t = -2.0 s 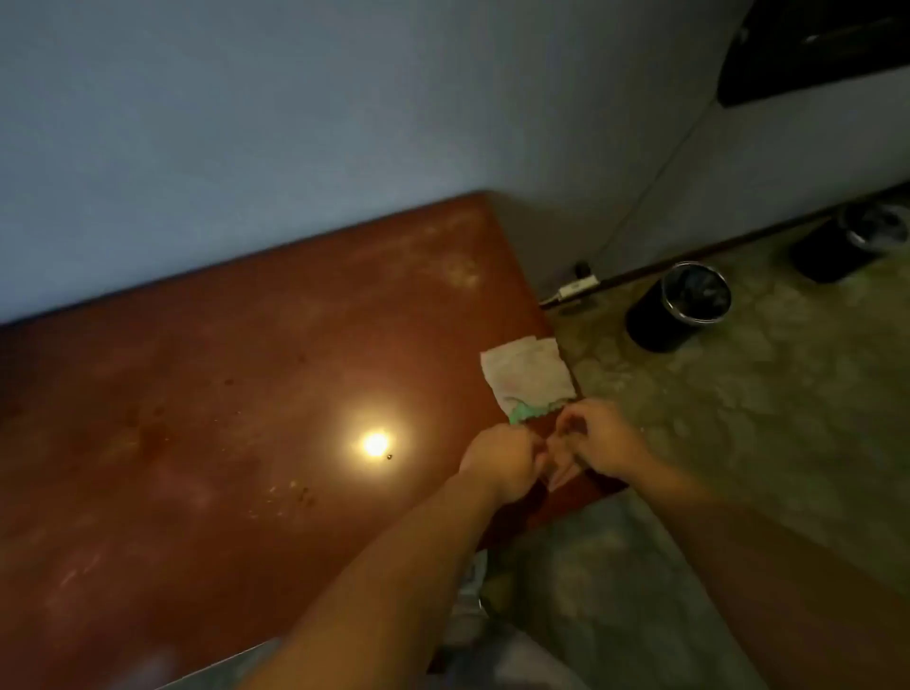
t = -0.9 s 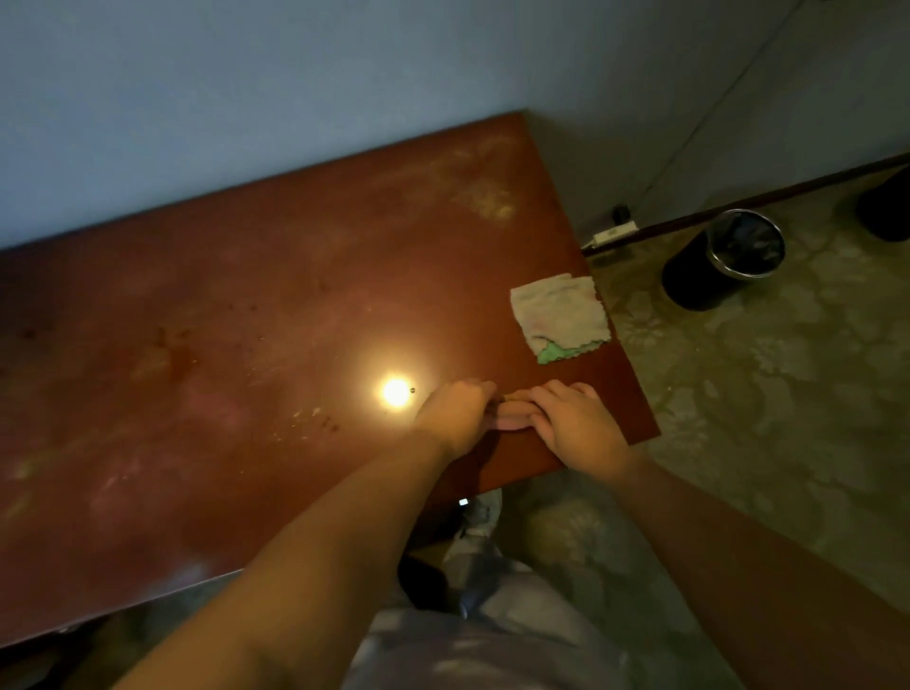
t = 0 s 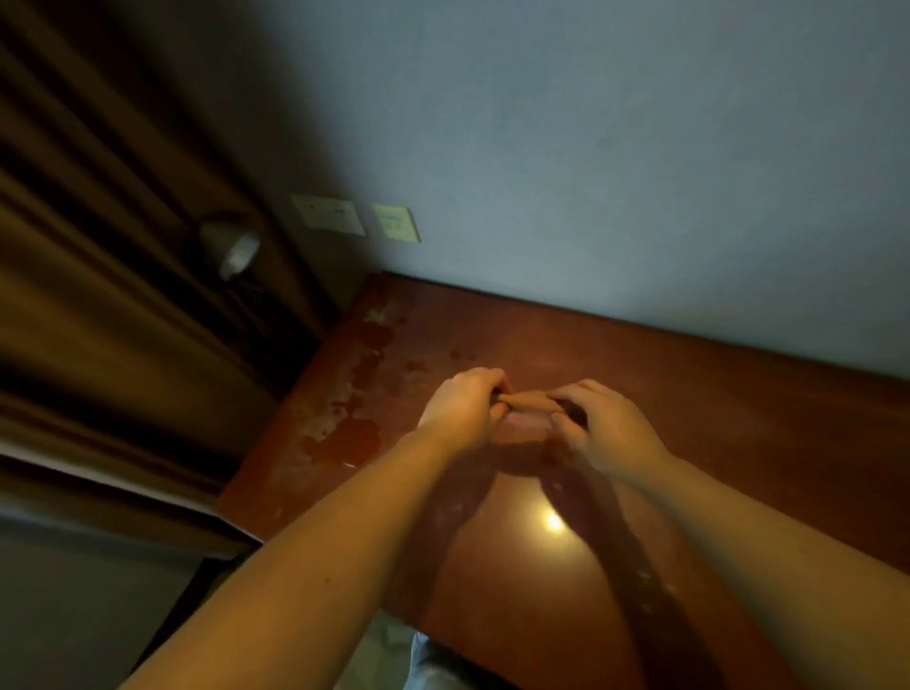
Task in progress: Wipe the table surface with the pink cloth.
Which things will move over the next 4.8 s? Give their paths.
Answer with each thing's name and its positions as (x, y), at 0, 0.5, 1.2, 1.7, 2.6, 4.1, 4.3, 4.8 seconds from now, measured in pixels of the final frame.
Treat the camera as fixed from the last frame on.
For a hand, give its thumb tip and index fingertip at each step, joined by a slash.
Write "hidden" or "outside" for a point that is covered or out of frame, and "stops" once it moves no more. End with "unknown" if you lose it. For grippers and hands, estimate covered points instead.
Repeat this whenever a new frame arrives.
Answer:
pink cloth: (529, 410) (388, 307) (380, 290) (382, 289) (380, 298) (368, 306) (366, 315) (360, 329)
left hand: (506, 409)/(509, 397) (370, 302)/(374, 296) (368, 286)/(370, 283) (371, 288)/(381, 279) (368, 300)/(374, 293) (357, 311)/(363, 301) (353, 320)/(359, 309) (348, 333)/(357, 324)
right hand: (555, 420)/(547, 400) (402, 307)/(405, 302) (388, 288)/(396, 288) (389, 297)/(396, 293) (393, 306)/(390, 298) (381, 312)/(379, 301) (380, 324)/(379, 318) (373, 339)/(374, 334)

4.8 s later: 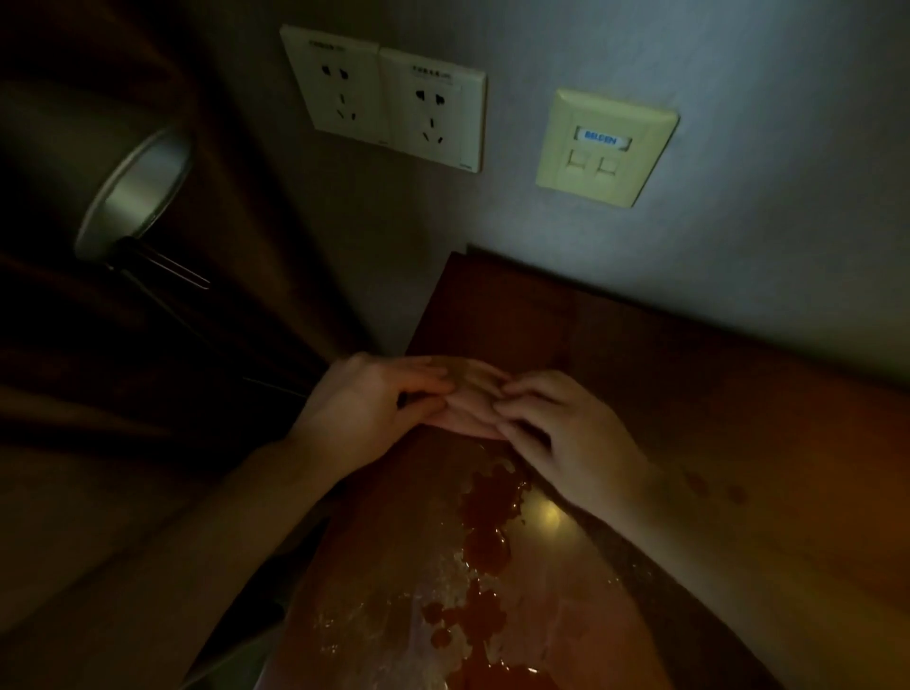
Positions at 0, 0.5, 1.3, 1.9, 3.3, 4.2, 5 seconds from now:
pink cloth: (466, 397) (473, 399) (489, 394) (483, 463) (454, 417) (473, 432) (430, 426)
left hand: (439, 405)/(455, 382) (442, 413)/(458, 387) (456, 397)/(469, 372) (447, 461)/(461, 434) (419, 426)/(433, 401) (443, 429)/(463, 403) (397, 424)/(412, 399)
right hand: (505, 428)/(497, 407) (511, 435)/(502, 414) (529, 421)/(517, 396) (525, 491)/(511, 470) (494, 443)/(482, 424) (508, 473)/(497, 450) (473, 440)/(460, 418)

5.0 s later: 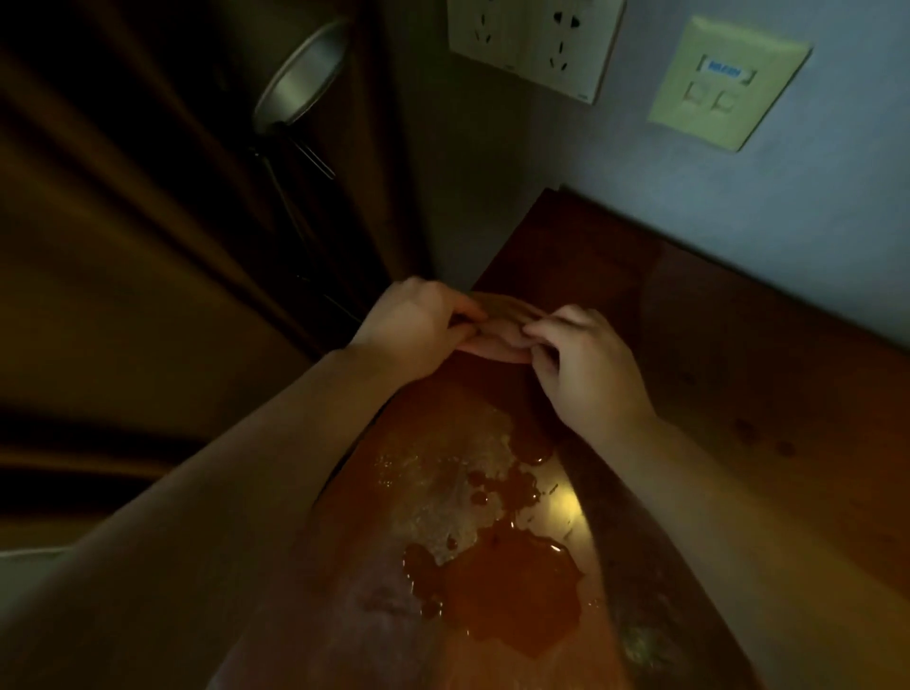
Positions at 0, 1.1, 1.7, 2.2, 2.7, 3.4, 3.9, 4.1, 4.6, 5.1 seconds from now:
pink cloth: (499, 329) (463, 433) (467, 376) (467, 379) (462, 412) (438, 489) (425, 470) (408, 442) (386, 492) (383, 525)
left hand: (472, 319)/(487, 303) (430, 439)/(448, 414) (433, 380)/(450, 362) (435, 378)/(451, 357) (432, 407)/(444, 388) (413, 494)/(428, 471) (394, 469)/(409, 449) (380, 463)/(392, 435) (358, 513)/(366, 495) (351, 560)/(365, 528)
right hand: (536, 347)/(526, 328) (509, 466)/(497, 444) (510, 394)/(501, 372) (511, 398)/(500, 377) (505, 413)/(489, 395) (498, 516)/(480, 489) (479, 491)/(463, 467) (455, 435)/(436, 417) (439, 480)/(418, 464) (439, 526)/(418, 505)

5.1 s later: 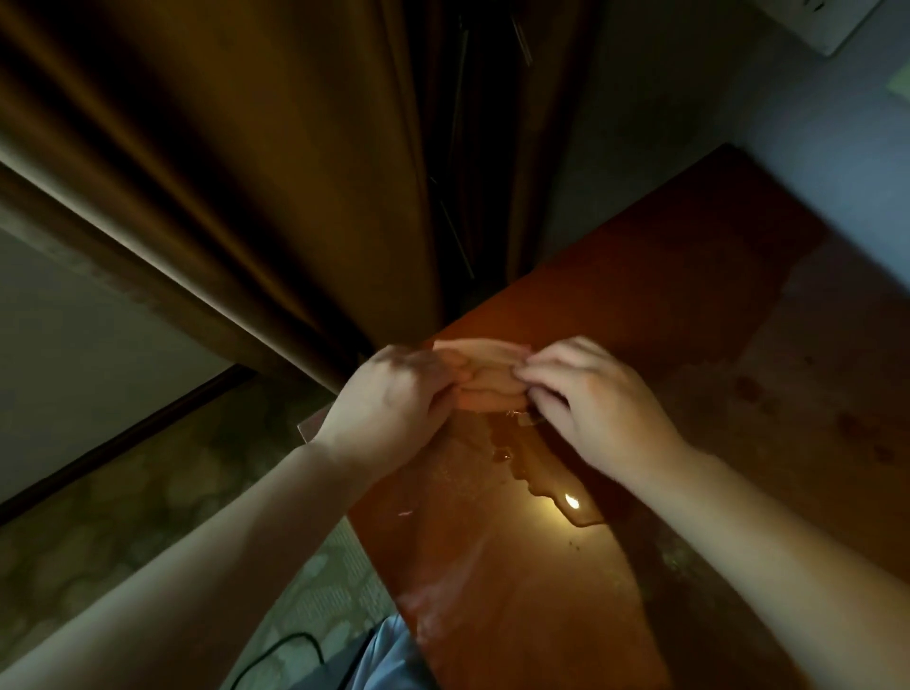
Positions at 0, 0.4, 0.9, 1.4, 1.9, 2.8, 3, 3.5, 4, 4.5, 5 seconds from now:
pink cloth: (486, 374) (506, 363) (550, 373) (517, 403) (485, 412) (464, 398) (433, 423) (414, 424) (408, 437) (393, 421) (367, 439)
left hand: (451, 390)/(467, 372) (477, 354)/(487, 357) (520, 355)/(540, 350) (491, 388)/(511, 381) (458, 393)/(481, 387) (430, 390)/(452, 381) (404, 407)/(424, 399) (379, 421)/(402, 405) (373, 419)/(401, 406) (355, 426)/(377, 409) (333, 473)/(340, 447)
right hand: (536, 392)/(520, 370) (552, 395)/(541, 372) (585, 415)/(577, 388) (546, 458)/(540, 426) (504, 467)/(501, 440) (491, 446)/(487, 424) (458, 470)/(451, 443) (450, 476)/(437, 450) (441, 476)/(429, 469) (443, 434)/(424, 421) (417, 429)/(387, 417)

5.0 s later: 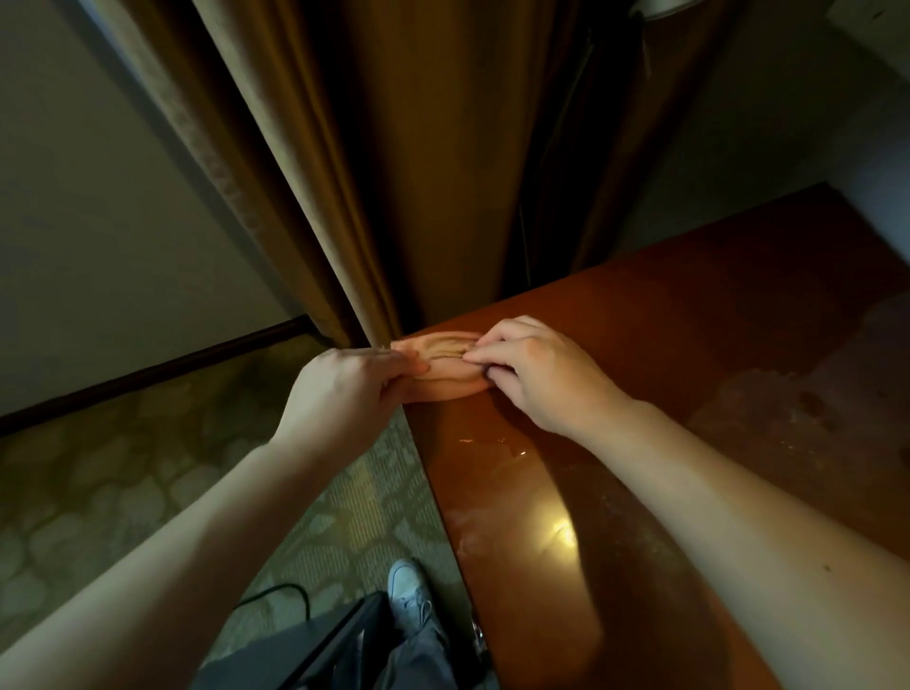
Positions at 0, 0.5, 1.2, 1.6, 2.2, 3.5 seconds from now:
pink cloth: (445, 366) (440, 383) (451, 410) (462, 438) (486, 513) (530, 580)
left hand: (410, 387)/(421, 366) (411, 402)/(416, 389) (424, 427)/(431, 400) (442, 457)/(448, 431) (472, 530)/(477, 506) (529, 600)/(520, 571)
right hand: (490, 368)/(465, 352) (485, 372)/(462, 359) (487, 408)/(465, 392) (496, 423)/(471, 409) (522, 490)/(495, 481) (540, 534)/(516, 542)

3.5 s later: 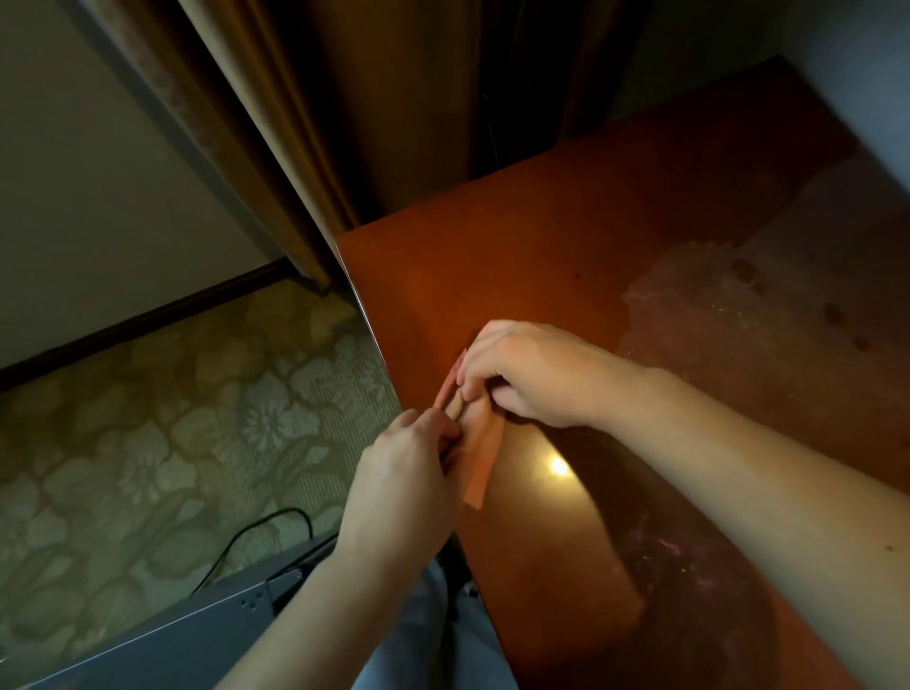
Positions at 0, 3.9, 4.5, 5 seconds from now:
pink cloth: (472, 430) (572, 356) (614, 344) (610, 340)
left hand: (469, 443)/(463, 422) (541, 331)/(564, 331) (582, 317)/(603, 315) (567, 324)/(596, 317)
right hand: (483, 394)/(459, 399) (579, 404)/(586, 384) (623, 395)/(622, 368) (628, 394)/(626, 369)

